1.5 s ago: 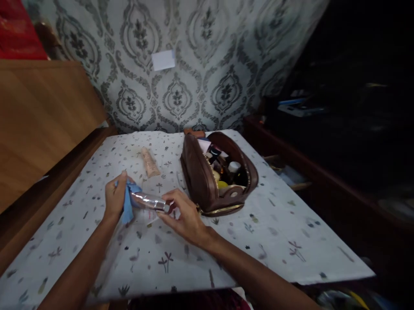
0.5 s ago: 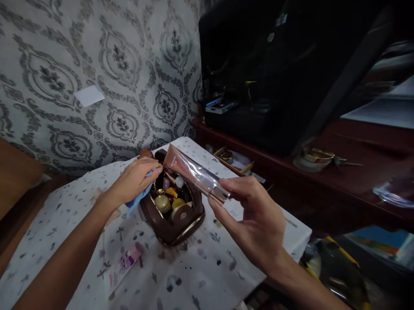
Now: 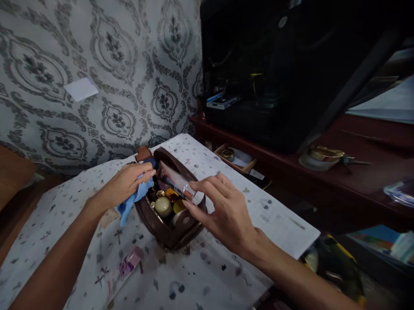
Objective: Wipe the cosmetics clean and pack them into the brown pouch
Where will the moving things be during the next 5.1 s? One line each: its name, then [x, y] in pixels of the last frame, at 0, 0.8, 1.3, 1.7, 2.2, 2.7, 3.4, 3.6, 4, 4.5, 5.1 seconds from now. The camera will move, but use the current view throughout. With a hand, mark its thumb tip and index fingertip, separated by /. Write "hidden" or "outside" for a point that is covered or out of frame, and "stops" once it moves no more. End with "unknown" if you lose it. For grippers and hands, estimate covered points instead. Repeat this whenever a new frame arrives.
blue cleaning cloth: [133, 198] [132, 197] [133, 198] [134, 198] [100, 214] [113, 276] [121, 277] [113, 279] [101, 278] [104, 268] [89, 259]
shiny rose-silver tube: [179, 183] [168, 190] [171, 189] [173, 197] [169, 193] stops
pink and white tube: [124, 272] [124, 272] [124, 272] [124, 272] [124, 272] [139, 259] [135, 264] [131, 265] [126, 266] [121, 262] [128, 252]
left hand: [156, 171]/[144, 179] [150, 173]/[146, 182] [149, 172]/[142, 184] [150, 172]/[146, 183] [91, 179]/[102, 193] [106, 253]/[113, 248] [123, 284]/[124, 260] [118, 286]/[117, 265] [104, 274]/[105, 271] [97, 256]/[102, 269] [74, 255]/[94, 247]
right hand: [187, 197]/[188, 192] [172, 189]/[173, 194] [177, 187]/[166, 184] [177, 189]/[163, 188] [163, 184]/[178, 195] [129, 289]/[126, 269] [128, 282]/[116, 265] [128, 281]/[119, 269] [123, 286]/[122, 271] [124, 281]/[123, 265] [123, 266]/[124, 259]

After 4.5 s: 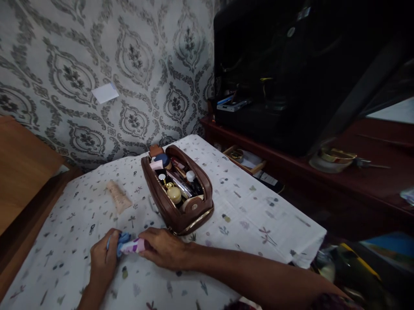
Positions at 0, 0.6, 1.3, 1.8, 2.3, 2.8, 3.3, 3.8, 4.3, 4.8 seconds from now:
blue cleaning cloth: [122, 243] [110, 235] [120, 242] [134, 237] [122, 256] [122, 262] [126, 278] [153, 263] [172, 275] [165, 265]
pink and white tube: [133, 247] [132, 243] [132, 247] [144, 237] [133, 242] [135, 247] [132, 259] [144, 239] [163, 210] [181, 170]
left hand: [118, 232]/[120, 245] [100, 229]/[113, 227] [111, 233]/[119, 237] [140, 246]/[137, 233] [131, 249]/[131, 247] [126, 241]/[128, 253] [126, 240]/[132, 258] [138, 259]/[144, 237] [155, 226]/[172, 235] [153, 229]/[165, 240]
right hand: [139, 256]/[138, 244] [138, 243]/[138, 239] [135, 257]/[132, 244] [132, 244]/[147, 237] [127, 255]/[134, 242] [128, 245]/[141, 237] [124, 269]/[128, 240] [128, 247]/[144, 229] [157, 213]/[162, 195] [179, 169]/[176, 166]

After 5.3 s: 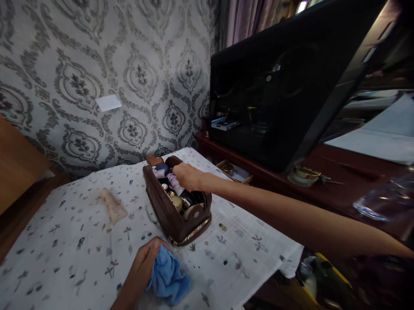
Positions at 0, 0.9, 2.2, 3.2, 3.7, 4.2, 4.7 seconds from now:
blue cleaning cloth: [168, 276] [168, 276] [116, 224] [62, 307] [122, 269] [100, 279] [77, 282]
beige cosmetic tube: [113, 206] [113, 206] [107, 201] [112, 299] [119, 295] [122, 283] [108, 295]
left hand: [160, 238]/[168, 253] [159, 240]/[167, 253] [121, 206]/[113, 209] [80, 295]/[82, 285] [130, 279]/[131, 269] [104, 278]/[109, 270] [84, 277]/[87, 272]
right hand: [181, 182]/[176, 182] [180, 184]/[177, 187] [138, 257]/[134, 262] [134, 309]/[134, 272] [141, 299]/[147, 281] [136, 283]/[140, 266] [130, 278]/[133, 262]

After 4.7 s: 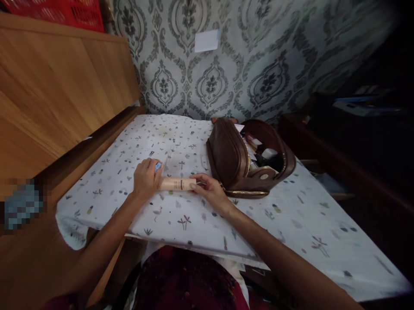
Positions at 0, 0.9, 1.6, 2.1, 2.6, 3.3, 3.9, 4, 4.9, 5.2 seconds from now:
blue cleaning cloth: [158, 167] [159, 171] [188, 181] [162, 178] [159, 177] [169, 185] [177, 176] [177, 178] [178, 173] [183, 175]
beige cosmetic tube: [175, 184] [175, 177] [172, 177] [177, 181] [174, 185] [177, 183] [187, 175] [187, 176] [190, 175] [191, 176]
left hand: [163, 166]/[162, 167] [165, 168]/[159, 173] [192, 186]/[188, 176] [170, 191]/[167, 176] [166, 176]/[160, 177] [174, 194]/[173, 182] [182, 179]/[181, 172] [182, 180]/[182, 172] [184, 181]/[186, 172] [190, 183]/[190, 173]
right hand: [189, 185]/[190, 180] [190, 179]/[191, 175] [188, 186]/[190, 178] [187, 187]/[188, 179] [185, 190]/[186, 184] [187, 188]/[187, 182] [197, 174]/[194, 176] [195, 176]/[194, 176] [195, 178]/[192, 173] [194, 182]/[192, 170]

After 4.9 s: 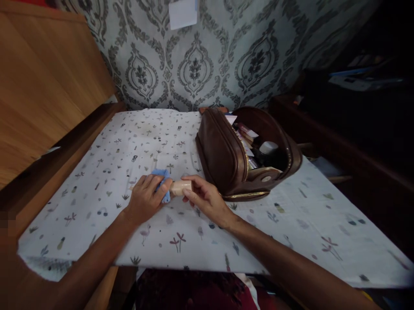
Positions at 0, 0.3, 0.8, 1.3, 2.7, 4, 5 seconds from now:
blue cleaning cloth: [163, 183] [170, 185] [175, 188] [178, 163] [160, 167] [183, 180] [253, 105]
beige cosmetic tube: [176, 188] [178, 188] [182, 184] [179, 183] [185, 198] [199, 184] [281, 141]
left hand: [172, 192]/[172, 181] [178, 194]/[177, 181] [187, 188]/[185, 177] [179, 165]/[172, 158] [171, 160]/[168, 159] [202, 188]/[199, 172] [234, 116]/[269, 101]
right hand: [183, 190]/[180, 181] [183, 193]/[180, 176] [181, 201]/[182, 172] [174, 208]/[176, 195] [189, 203]/[175, 195] [204, 193]/[206, 172] [317, 172]/[328, 163]

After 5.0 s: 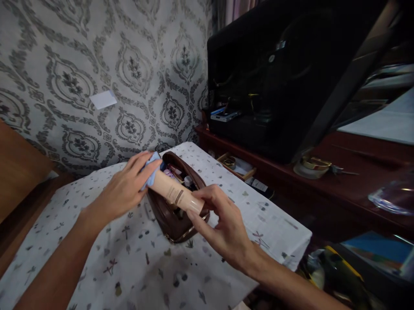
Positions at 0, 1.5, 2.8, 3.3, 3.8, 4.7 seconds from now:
blue cleaning cloth: [153, 168] [159, 167] [141, 184] [146, 200] [141, 187] [143, 188]
beige cosmetic tube: [172, 191] [175, 183] hidden hidden hidden [183, 196]
brown leather pouch: [178, 199] [178, 199] [150, 200] [140, 203] [170, 198] [175, 199]
left hand: [143, 180]/[161, 162] [157, 171]/[165, 169] [152, 199]/[140, 181] [153, 202]/[136, 180] [145, 199]/[144, 186] [148, 198]/[145, 185]
right hand: [191, 209]/[193, 201] [184, 194]/[185, 192] unknown

